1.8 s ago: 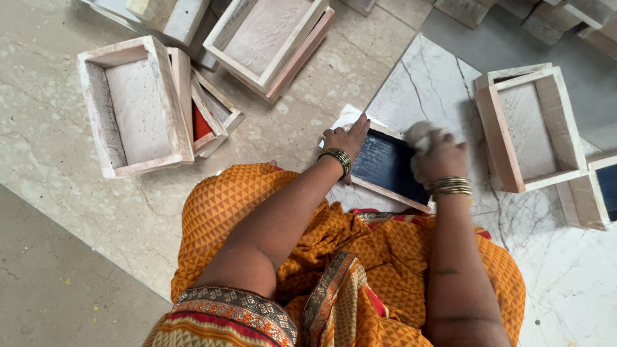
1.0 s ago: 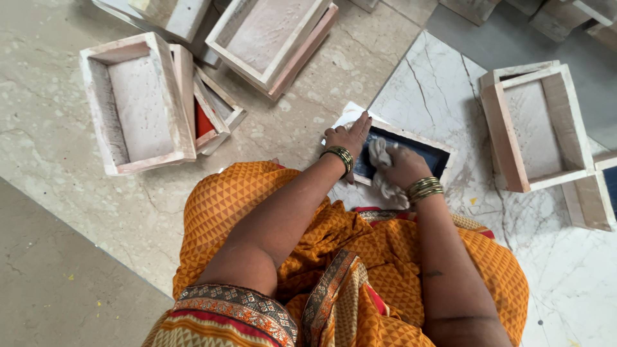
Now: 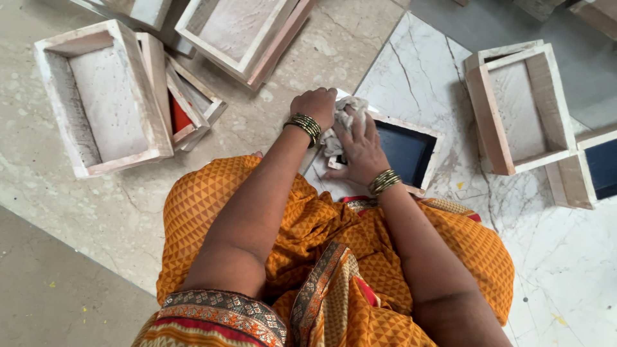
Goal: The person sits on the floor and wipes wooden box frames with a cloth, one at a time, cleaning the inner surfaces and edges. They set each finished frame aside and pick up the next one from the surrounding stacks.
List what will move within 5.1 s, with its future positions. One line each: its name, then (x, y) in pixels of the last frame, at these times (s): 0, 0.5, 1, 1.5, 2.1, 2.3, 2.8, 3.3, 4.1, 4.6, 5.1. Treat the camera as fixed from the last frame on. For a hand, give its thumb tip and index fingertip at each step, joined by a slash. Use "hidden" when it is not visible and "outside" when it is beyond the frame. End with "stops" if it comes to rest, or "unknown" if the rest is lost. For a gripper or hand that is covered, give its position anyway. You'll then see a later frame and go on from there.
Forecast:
grey-white wiping cloth: (345, 120) (322, 156) (435, 152) (408, 113) (390, 143) (380, 127) (379, 143) (399, 114) (368, 130) (369, 130) (358, 150)
wooden box with dark blue interior: (388, 152) (388, 152) (387, 151) (370, 127) (369, 125) (370, 125) (370, 126) (376, 134) (377, 137) (376, 137) (380, 143)
left hand: (330, 108)/(333, 99) (336, 112)/(331, 100) (343, 174)/(368, 108) (326, 162)/(347, 93) (327, 158)/(347, 92) (328, 155)/(348, 92) (329, 162)/(346, 94) (332, 169)/(354, 103) (334, 172)/(356, 103) (334, 173)/(355, 105) (330, 174)/(363, 110)
right hand: (326, 177)/(336, 117) (327, 167)/(325, 149) (426, 152)/(448, 132) (396, 151)/(411, 102) (389, 168)/(399, 132) (377, 157)/(381, 119) (384, 156)/(375, 135) (387, 140)/(401, 106) (369, 152)/(373, 127) (370, 149)/(370, 133) (368, 157)/(364, 143)

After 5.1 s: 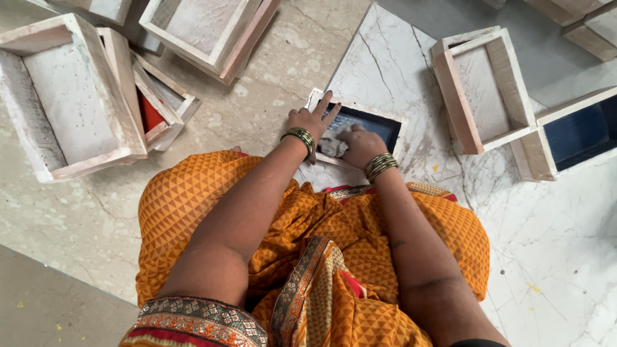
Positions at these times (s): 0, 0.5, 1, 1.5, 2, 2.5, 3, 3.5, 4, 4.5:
grey-white wiping cloth: (335, 143) (382, 121) (328, 149) (359, 110) (363, 103) (365, 98) (396, 110) (431, 132) (418, 126) (414, 115)
wooden box with dark blue interior: (356, 133) (353, 141) (356, 130) (397, 56) stops
whitewashed wooden box with pale pink interior: (201, 17) (201, 17) (201, 17) (201, 17) (208, 3) outside (326, 99) (350, 148) (346, 151) (345, 150)
left hand: (310, 168)/(337, 103) (306, 167)/(337, 105) (301, 143)/(335, 94) (299, 75)/(296, 36) (231, 53)/(223, 33) (238, 46)/(229, 32) (304, 121)/(303, 108) (310, 146)/(315, 145) (313, 147)/(313, 124) (295, 169)/(297, 102)
right hand: (346, 149)/(341, 136) (403, 124)/(395, 108) (326, 163)/(338, 135) (359, 126)/(364, 102) (366, 121)/(365, 90) (367, 114)/(373, 88) (398, 118)/(402, 97) (442, 131)/(450, 117) (431, 128)/(431, 115) (417, 115)/(432, 101)

